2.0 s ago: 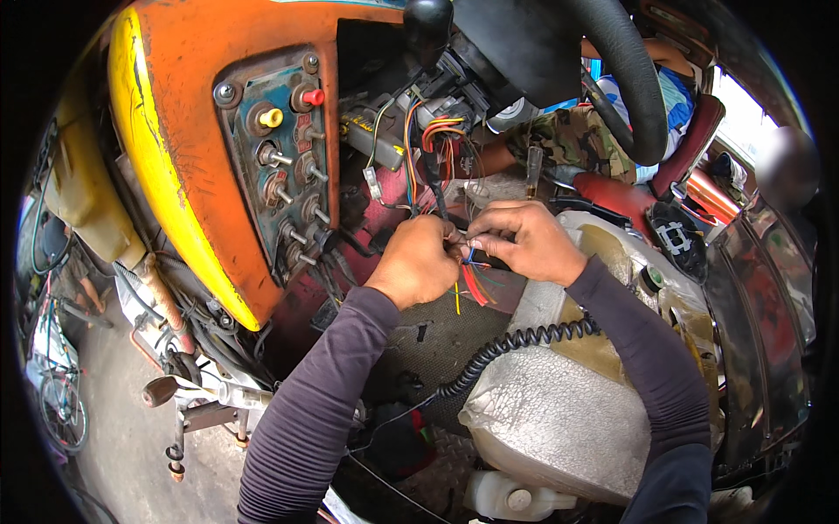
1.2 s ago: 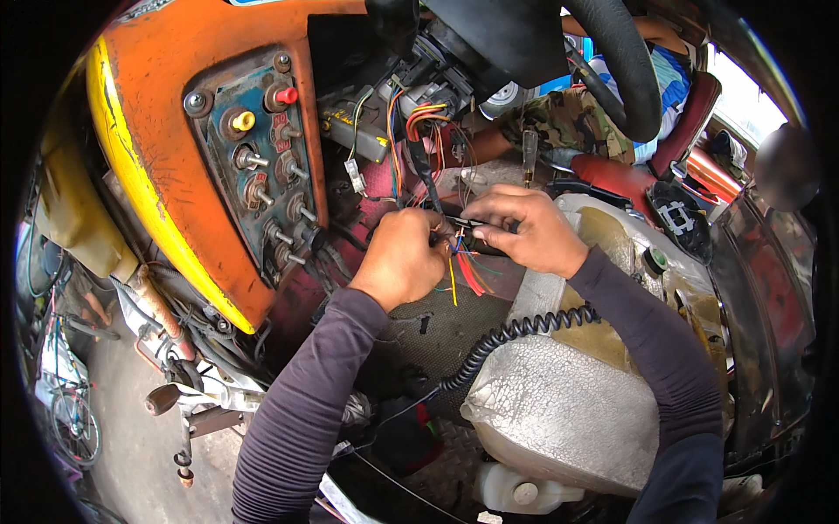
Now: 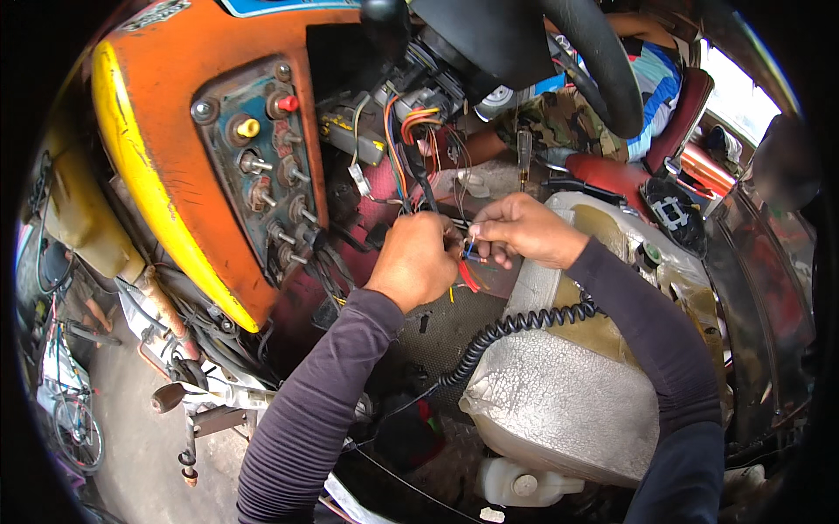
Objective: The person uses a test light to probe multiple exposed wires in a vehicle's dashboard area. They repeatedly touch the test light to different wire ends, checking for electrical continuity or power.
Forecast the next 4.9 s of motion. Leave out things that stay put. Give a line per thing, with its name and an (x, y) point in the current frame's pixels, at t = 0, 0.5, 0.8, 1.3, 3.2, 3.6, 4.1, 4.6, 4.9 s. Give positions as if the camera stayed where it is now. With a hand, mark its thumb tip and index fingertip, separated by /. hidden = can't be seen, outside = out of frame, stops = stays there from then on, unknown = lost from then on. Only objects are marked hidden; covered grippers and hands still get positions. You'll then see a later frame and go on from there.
black test light with coiled cord: hidden (627, 267) (573, 272) (527, 273) hidden hidden (540, 273) (527, 271) (526, 272)
bundle of multicolored wires: (459, 245) (430, 235) (431, 239) (443, 239) stops
left hand: (448, 248)/(451, 236) (383, 223)/(399, 209) (381, 255)/(387, 229) (412, 254)/(411, 238) (402, 262)/(403, 256) stops
right hand: (475, 235)/(476, 241) (609, 262)/(623, 251) (560, 219)/(549, 205) (481, 244)/(473, 222) (365, 35)/(408, 4) (358, 41)/outside (492, 249)/(480, 235) (473, 245)/(472, 236) (474, 247)/(474, 239)

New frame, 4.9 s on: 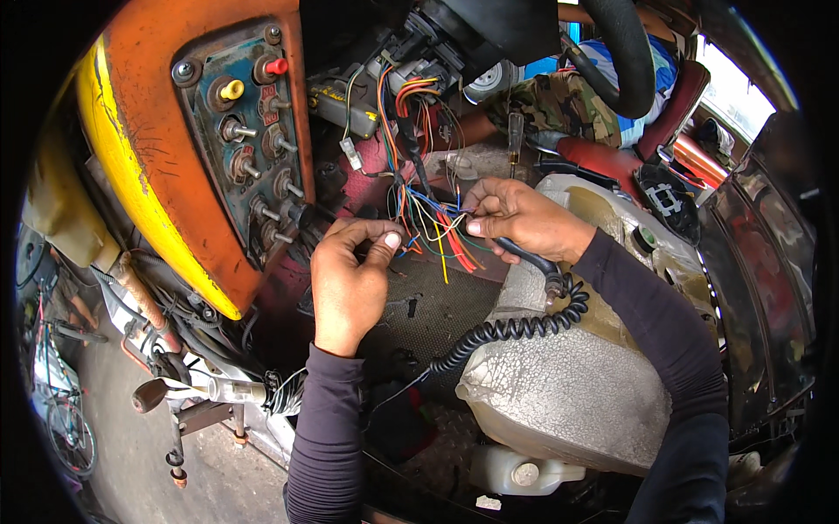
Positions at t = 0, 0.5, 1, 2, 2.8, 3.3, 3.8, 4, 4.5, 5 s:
black test light with coiled cord: (523, 253) (524, 252) (526, 242) (540, 176) (524, 273) (524, 276) (520, 282) (520, 282) (496, 313) (451, 303)
right hand: (468, 226)/(468, 218) (476, 220)/(475, 212) (376, 16)/outside (485, 103)/(479, 77) (468, 268)/(466, 251) (469, 273)/(468, 260) (473, 273)/(466, 250) (473, 276)/(470, 259) (462, 279)/(456, 265) (418, 256)/(422, 244)

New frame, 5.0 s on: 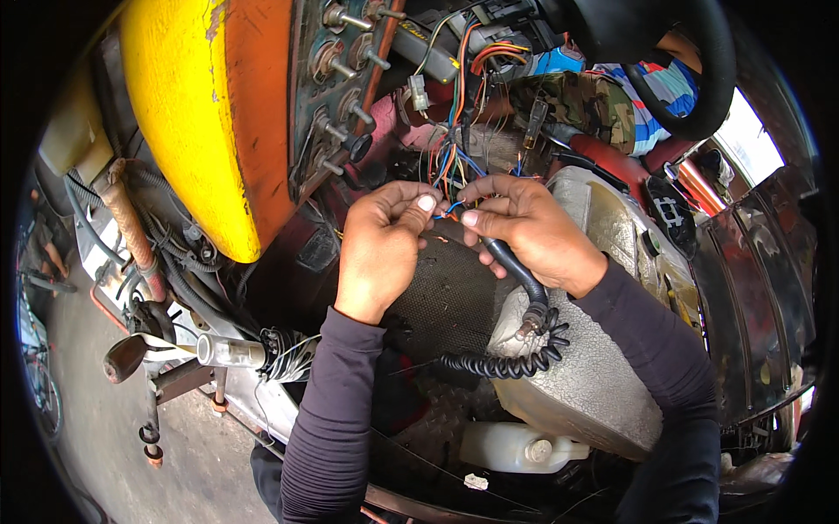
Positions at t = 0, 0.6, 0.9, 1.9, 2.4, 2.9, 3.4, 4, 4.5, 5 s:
black test light with coiled cord: (514, 269) (504, 266) (517, 264) (635, 244) (640, 250) (647, 258) (654, 267) stops
left hand: (426, 198)/(439, 200) (436, 196)/(445, 196) (438, 197)/(449, 197) (409, 205)/(407, 188) (432, 215)/(432, 234) (410, 214)/(411, 229) (416, 222)/(412, 210) (413, 200)/(413, 199) (422, 202)/(428, 199) (442, 201)/(447, 193)
right hand: (462, 218)/(461, 207) (462, 239)/(468, 204) (471, 241)/(478, 204) (617, 227)/(619, 212) (571, 213)/(567, 190) (489, 212)/(484, 201) (490, 193)/(485, 185) (485, 187)/(475, 175) (479, 192)/(465, 172) (480, 194)/(462, 170)

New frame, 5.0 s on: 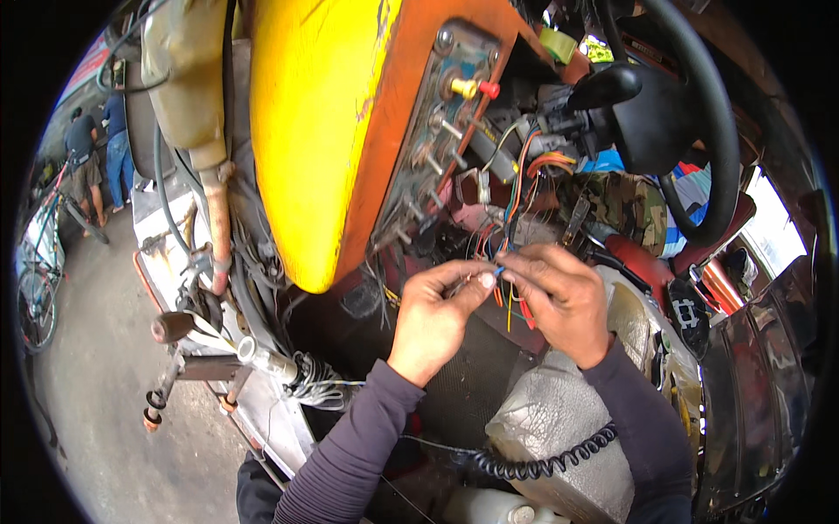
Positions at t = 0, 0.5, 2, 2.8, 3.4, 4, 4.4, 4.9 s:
black test light with coiled cord: (659, 360) (659, 360) (659, 360) (659, 360) (659, 360) (652, 358) (643, 345) (515, 272)
bundle of multicolored wires: (505, 262) (500, 263) (508, 257) (508, 261) (507, 261) (503, 265) (499, 266) (481, 253)
left hand: (484, 282)/(489, 275) (458, 276)/(456, 250) (490, 279)/(487, 271) (492, 284)/(491, 274) (493, 280)/(488, 274) (460, 270)/(456, 266) (444, 265)/(440, 263) (454, 265)/(453, 268)
right hand: (516, 281)/(506, 258) (510, 286)/(508, 271) (524, 288)/(520, 263) (522, 295)/(519, 269) (528, 291)/(518, 269) (629, 349)/(654, 347) (634, 356)/(639, 318) (485, 270)/(491, 256)

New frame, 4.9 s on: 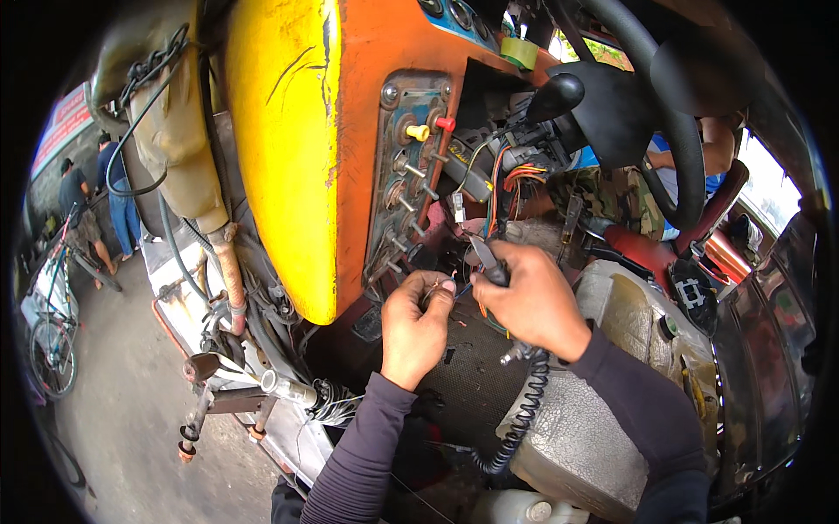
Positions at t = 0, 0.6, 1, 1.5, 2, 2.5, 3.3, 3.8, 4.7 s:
black test light with coiled cord: (499, 284) (499, 286) (496, 286) (636, 194) (629, 151) (519, 333) (505, 350) (509, 346) (553, 347)
bundle of multicolored wires: (472, 269) (469, 273) (475, 267) (495, 281) (493, 282) (485, 281) (490, 279) (490, 280) (491, 291)
black steering column stalk: (556, 97) (556, 97) (556, 97) (556, 97) (554, 80) (553, 90) stops
left hand: (449, 284)/(449, 286) (436, 288)/(441, 287) (445, 283)/(447, 279) (439, 289)/(437, 290) (432, 282)/(438, 287) (434, 280)/(443, 281) (443, 281)/(452, 283) (441, 281)/(451, 285) (431, 286)/(442, 289)
right hand: (475, 285)/(480, 271) (457, 282)/(456, 281) (459, 287)/(459, 281) (553, 178)/(574, 115) (554, 103)/(598, 90) (493, 324)/(487, 285) (478, 347)/(465, 319) (478, 343)/(461, 313) (525, 357)/(506, 328)

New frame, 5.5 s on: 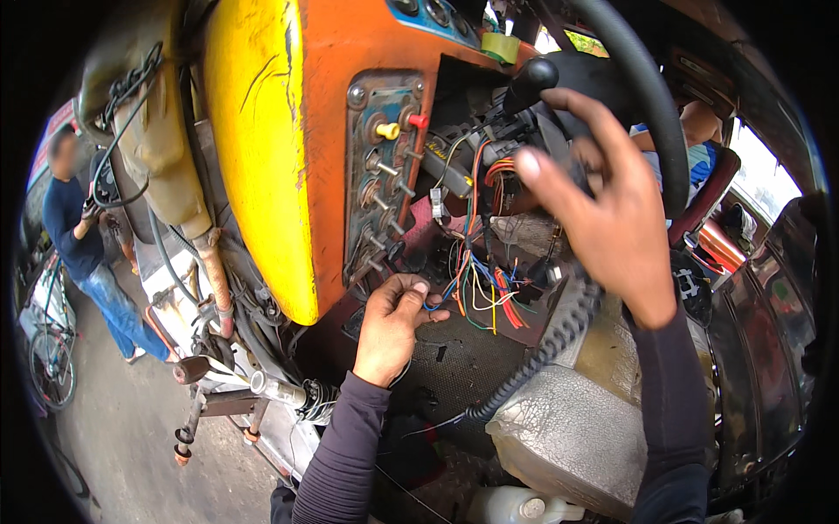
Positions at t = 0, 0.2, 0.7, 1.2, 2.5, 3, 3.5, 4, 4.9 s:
black test light with coiled cord: (581, 183) (554, 165) (539, 336) (509, 314) (538, 335) stops
black steering column stalk: (531, 81) (529, 85) (515, 90) stops
right hand: (525, 168)/(544, 127) (508, 136)/(543, 101) (502, 325)/(495, 293) (470, 315)/(457, 287) (503, 347)/(487, 329) stops

